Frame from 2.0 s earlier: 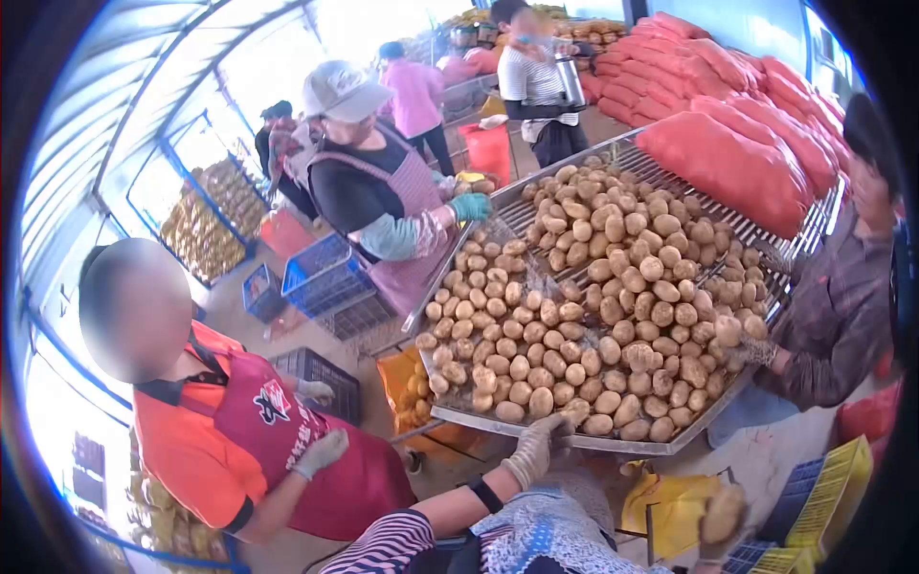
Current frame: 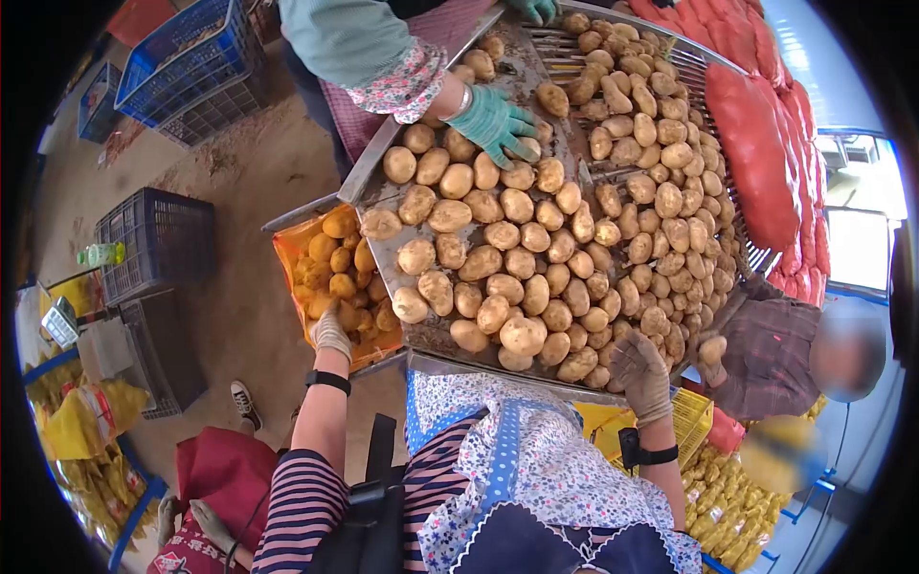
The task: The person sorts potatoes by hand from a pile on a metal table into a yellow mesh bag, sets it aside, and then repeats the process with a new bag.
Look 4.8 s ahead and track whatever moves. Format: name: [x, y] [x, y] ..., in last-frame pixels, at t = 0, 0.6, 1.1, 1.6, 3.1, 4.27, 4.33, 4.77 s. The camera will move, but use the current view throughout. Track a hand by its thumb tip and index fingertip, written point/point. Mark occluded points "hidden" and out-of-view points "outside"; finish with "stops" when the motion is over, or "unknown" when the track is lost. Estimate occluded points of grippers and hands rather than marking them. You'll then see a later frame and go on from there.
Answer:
large pale oval potato: [523, 336] [523, 336] [523, 336] [523, 336] [678, 398] hidden hidden hidden
round dirt-patched potato: hidden hidden hidden hidden hidden [573, 315] [573, 315] [599, 321]
left hand: [346, 305]/[325, 305] [367, 262]/[328, 246] [355, 265]/[345, 271] [360, 283]/[325, 269] [670, 433]/[679, 390] [368, 305]/[349, 291] [382, 306]/[360, 284] [390, 310]/[384, 293]
right hand: [644, 344]/[630, 335] [585, 329]/[571, 321] [651, 379]/[642, 368] [619, 358]/[612, 350] [664, 423]/[669, 382] [563, 325]/[569, 310] [558, 326]/[567, 302] [594, 330]/[595, 303]

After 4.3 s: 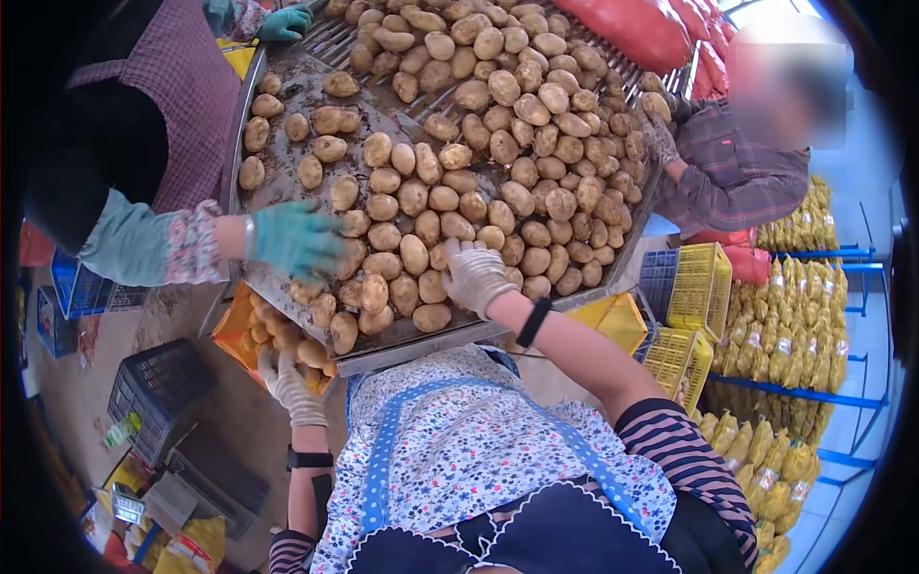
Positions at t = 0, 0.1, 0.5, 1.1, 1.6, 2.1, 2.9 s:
round dirt-patched potato: [444, 255] [444, 255] [466, 245] [539, 268] [504, 290] [487, 280] [454, 315]
oval tan potato: [517, 198] [517, 198] [517, 198] [517, 198] [517, 198] [517, 198] [537, 189]
left hand: [284, 349]/[270, 345] [288, 344]/[269, 336] [289, 344]/[280, 334] [536, 272]/[517, 241] [374, 286]/[382, 280] [430, 237]/[434, 231] [447, 270]/[461, 259]
right hand: [449, 267]/[449, 250] [444, 271]/[441, 245] [468, 257]/[455, 232] [552, 288]/[537, 241] [504, 269]/[476, 270] [494, 252]/[461, 261] [537, 210]/[538, 168]

